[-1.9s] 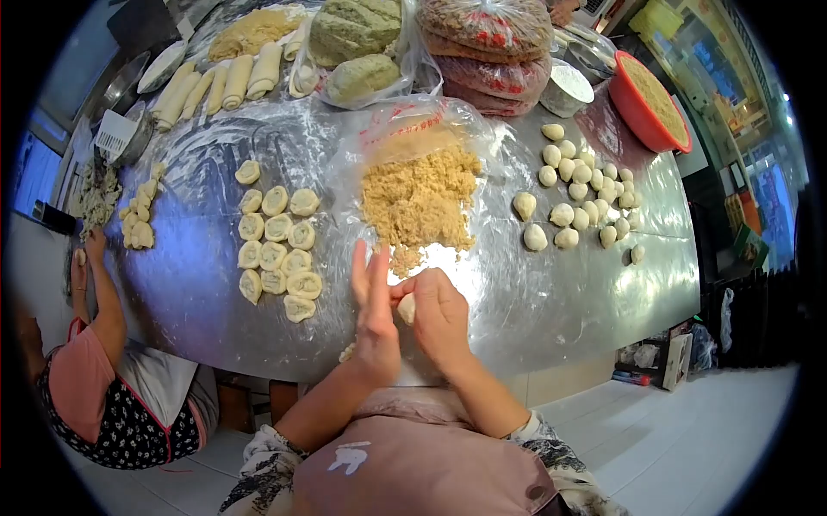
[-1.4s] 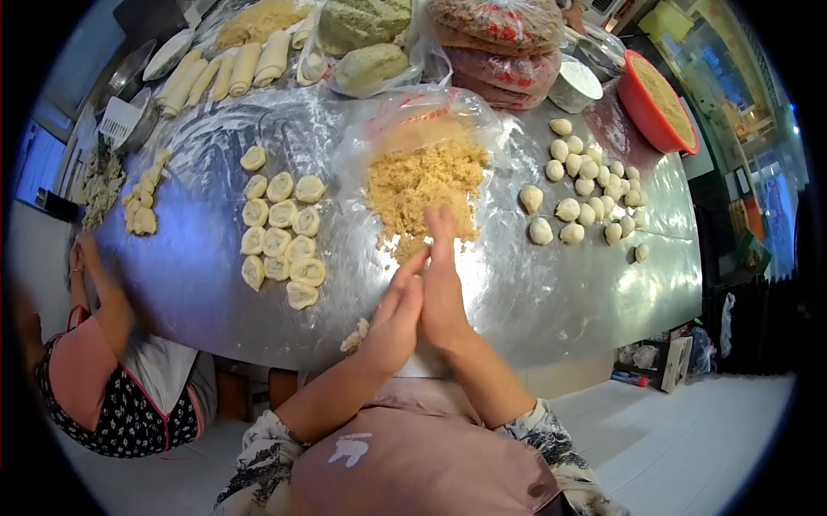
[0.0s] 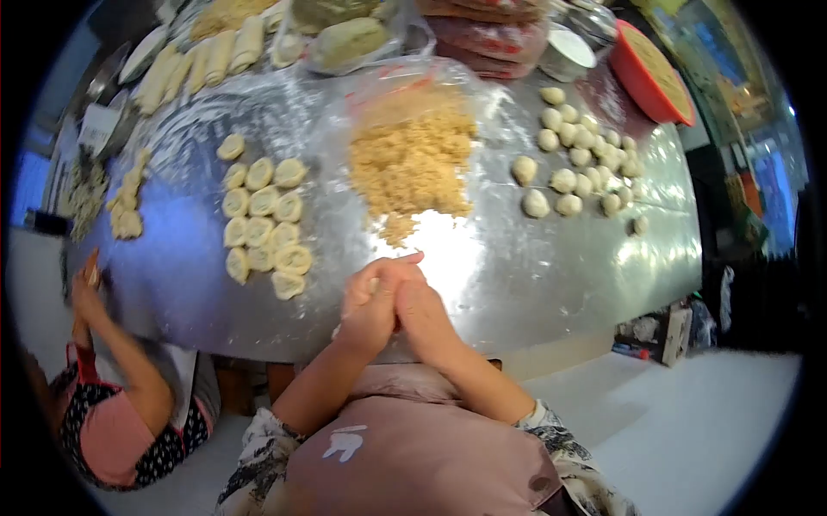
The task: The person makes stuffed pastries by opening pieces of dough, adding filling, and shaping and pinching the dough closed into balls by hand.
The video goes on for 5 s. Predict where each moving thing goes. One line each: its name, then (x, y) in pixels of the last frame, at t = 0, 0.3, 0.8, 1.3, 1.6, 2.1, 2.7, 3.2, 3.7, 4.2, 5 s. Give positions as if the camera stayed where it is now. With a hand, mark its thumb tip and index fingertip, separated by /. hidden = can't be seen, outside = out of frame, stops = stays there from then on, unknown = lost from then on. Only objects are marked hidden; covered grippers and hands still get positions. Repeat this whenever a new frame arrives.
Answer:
pale pastry dough piece: hidden hidden hidden (261, 287) (261, 287) (261, 287) (261, 287) (261, 287) (261, 287) (282, 290) (378, 253)
left hand: (383, 265)/(414, 279) (392, 266)/(404, 253) (404, 300)/(411, 288) (390, 302)/(401, 293) (382, 302)/(396, 299) (387, 299)/(403, 300) (365, 302)/(380, 299) (263, 303)/(236, 296) (261, 288)/(247, 293) (268, 278)/(279, 262) (377, 252)/(391, 238)
right hand: (396, 286)/(381, 283) (566, 226)/(559, 235) (528, 299)/(499, 262) (429, 390)/(415, 373) (427, 384)/(421, 371) (395, 388)/(402, 377) (485, 397)/(514, 397) (442, 209)/(455, 182) (452, 227)/(457, 221) (419, 255)/(425, 235) (391, 273)/(387, 251)

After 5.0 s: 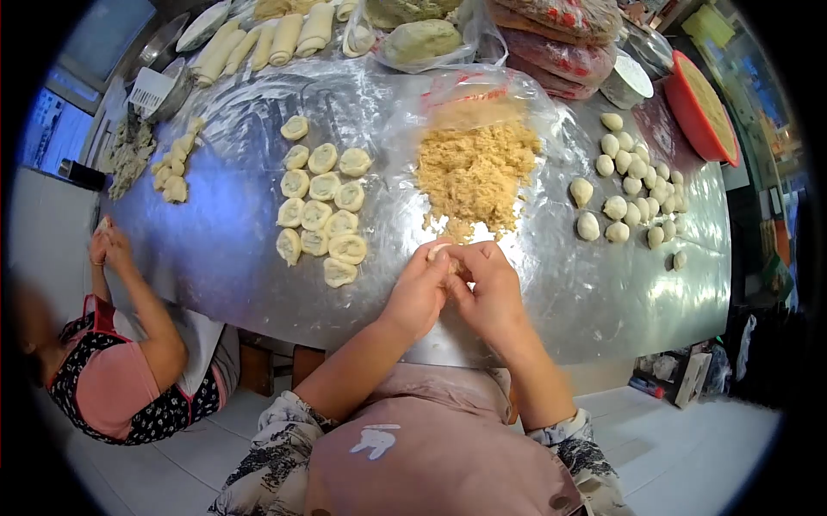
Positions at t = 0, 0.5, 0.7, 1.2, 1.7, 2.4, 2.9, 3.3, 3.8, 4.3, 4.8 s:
pale pastry dough piece: (439, 254) (429, 269) (439, 272) (448, 293) (460, 261) (447, 268) (442, 270) (438, 271) (442, 294) (457, 289) hidden
left hand: (439, 253)/(453, 241) (427, 258)/(443, 247) (427, 257)/(452, 250) (454, 281)/(470, 255) (458, 275)/(451, 237) (435, 268)/(434, 221) (444, 249)/(460, 251) (414, 249)/(443, 226) (424, 252)/(456, 267) (433, 269)/(450, 257) (304, 282)/(287, 270)
right hand: (451, 276)/(451, 254) (455, 273)/(455, 249) (434, 309)/(453, 245) (461, 268)/(447, 262) (486, 241)/(463, 228) (460, 260)/(452, 251) (515, 261)/(481, 206) (455, 265)/(440, 261) (460, 272)/(430, 281) (492, 270)/(455, 286) (532, 246)/(534, 236)

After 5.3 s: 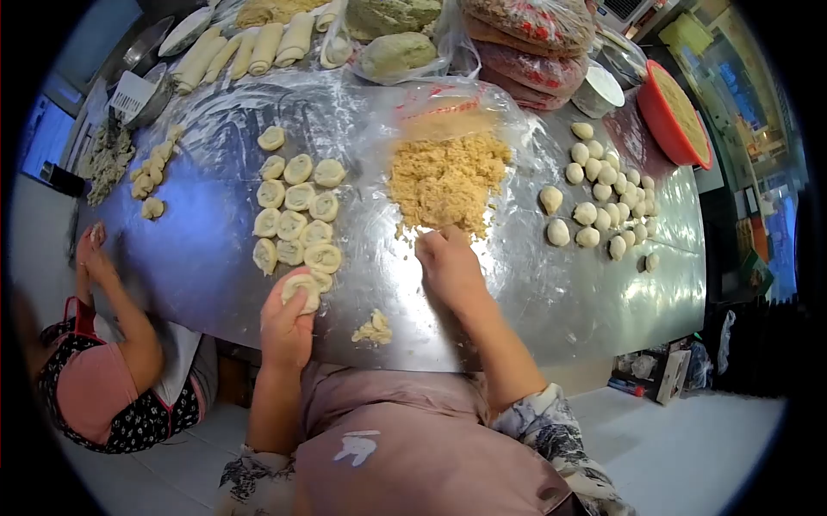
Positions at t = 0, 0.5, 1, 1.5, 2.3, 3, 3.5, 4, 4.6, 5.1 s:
pale pastry dough piece: (300, 293) (383, 289) (398, 272) (405, 280) (419, 278) (432, 276) hidden hidden (394, 278) (403, 285)
left hand: (297, 287)/(304, 268) (380, 278)/(393, 269) (397, 265)/(409, 254) (403, 269)/(414, 259) (424, 289)/(439, 269) (423, 278)/(431, 253) (419, 291)/(423, 244) (407, 276)/(442, 261) (361, 247)/(401, 254) (370, 254)/(405, 241)
right hand: (424, 250)/(429, 248) (424, 266)/(434, 249) (415, 285)/(411, 266) (436, 265)/(435, 256) (420, 305)/(408, 275) (472, 244)/(440, 236) (427, 259)/(408, 267) (421, 264)/(429, 237) (399, 284)/(401, 267) (423, 273)/(398, 286)

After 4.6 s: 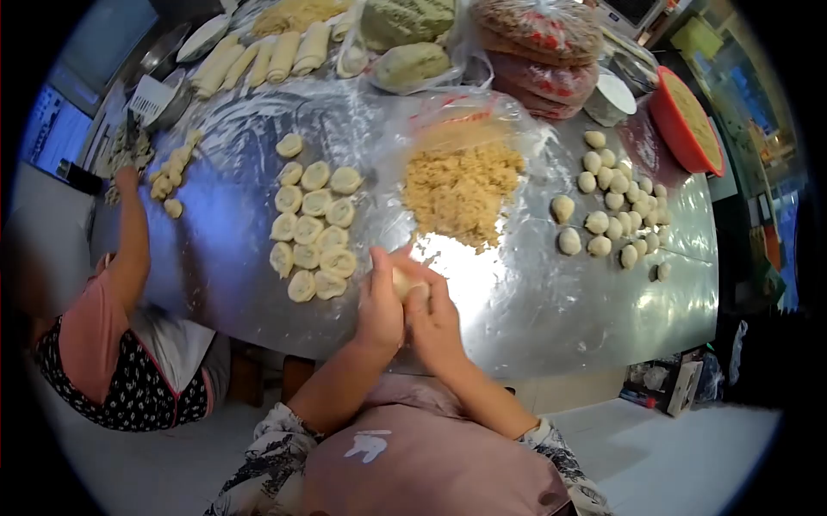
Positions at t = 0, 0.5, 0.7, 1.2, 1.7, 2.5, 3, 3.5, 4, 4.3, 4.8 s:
pale pastry dough piece: (406, 283) (417, 290) (420, 296) (452, 303) (655, 264) stops
pale pastry dough piece: (301, 286) (301, 286) (301, 286) (301, 286) (301, 285) (347, 307) (407, 294) (422, 275) (421, 271) (435, 281) (438, 299)
left hand: (375, 252)/(413, 260) (382, 259)/(417, 247) (401, 267)/(424, 256) (393, 288)/(385, 257) (304, 281)/(289, 283) (342, 289)/(351, 286) (414, 291)/(421, 278) (425, 271)/(432, 259) (427, 274)/(433, 259) (431, 272)/(447, 258) (440, 286)/(455, 263)
right hand: (410, 289)/(413, 272) (433, 278)/(410, 290) (424, 292)/(409, 282) (485, 284)/(462, 299) (629, 267)/(619, 260) (467, 282)/(479, 259) (468, 262)/(472, 253) (440, 286)/(439, 264) (434, 289)/(441, 261) (423, 312)/(454, 251) (445, 286)/(434, 268)

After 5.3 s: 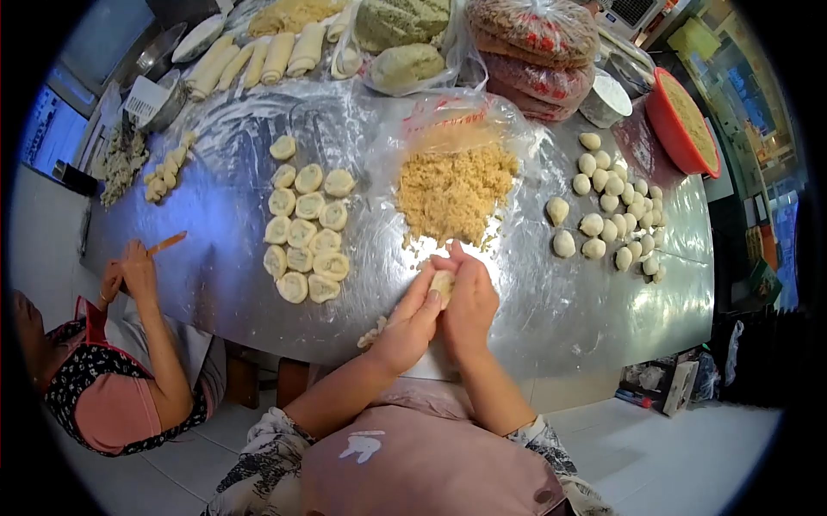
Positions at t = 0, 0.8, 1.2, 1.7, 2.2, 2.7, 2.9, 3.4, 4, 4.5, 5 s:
pale pastry dough piece: (441, 286) (430, 294) (425, 298) (407, 302) (483, 275) (546, 249) (654, 198) hidden hidden hidden hidden
pale pastry dough piece: (292, 286) (292, 286) (292, 286) (292, 286) (292, 286) (292, 286) (292, 286) (299, 296) (404, 292) (420, 281) (411, 282)
left hand: (436, 287)/(447, 264) (415, 286)/(434, 262) (415, 268)/(434, 275) (376, 263)/(426, 269) (406, 278)/(427, 286) (375, 286)/(362, 255) (294, 285)/(264, 273) (306, 288)/(291, 285) (396, 280)/(414, 275) (428, 284)/(433, 268) (417, 285)/(426, 272)
right hand: (470, 260)/(449, 257) (423, 286)/(425, 249) (471, 271)/(453, 230) (423, 285)/(402, 293) (419, 296)/(406, 290) (566, 241)/(533, 249) (670, 222)/(646, 201) (470, 254)/(495, 220) (473, 268)/(472, 264) (435, 297)/(438, 281) (430, 303)/(436, 272)

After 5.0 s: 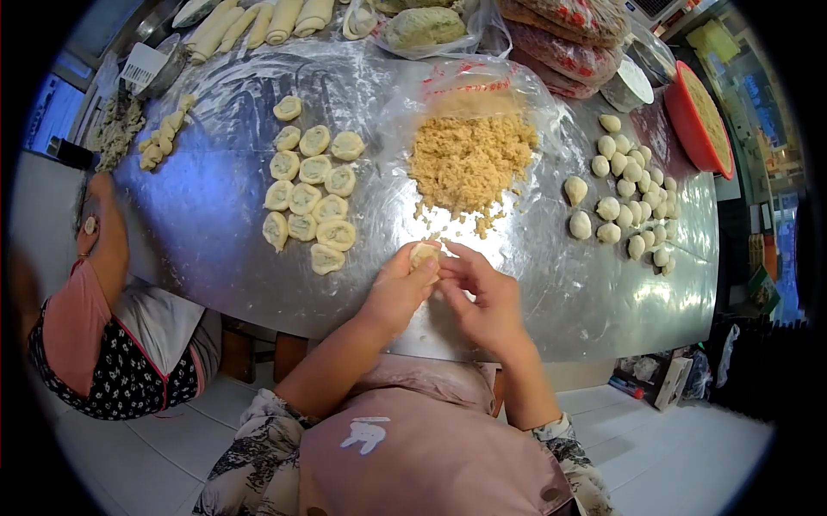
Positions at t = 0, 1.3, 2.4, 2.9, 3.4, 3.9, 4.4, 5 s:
pale pastry dough piece: (424, 255) (450, 255) hidden (417, 259) (419, 277) (609, 168) (587, 104) (587, 104)
pale pastry dough piece: hidden hidden (294, 255) (294, 255) (294, 255) (294, 255) (296, 264) (370, 285)
left hand: (430, 259)/(439, 245) (449, 265)/(457, 237) (432, 243)/(460, 236) (368, 220)/(422, 228) (419, 247)/(436, 244) (282, 265)/(250, 251) (296, 265)/(284, 255) (367, 275)/(383, 267)
right hand: (445, 279)/(453, 246) (492, 233)/(471, 210) (453, 253)/(469, 205) (440, 258)/(413, 261) (434, 251)/(404, 269) (638, 204)/(603, 181) (490, 239)/(527, 208) (491, 246)/(508, 220)

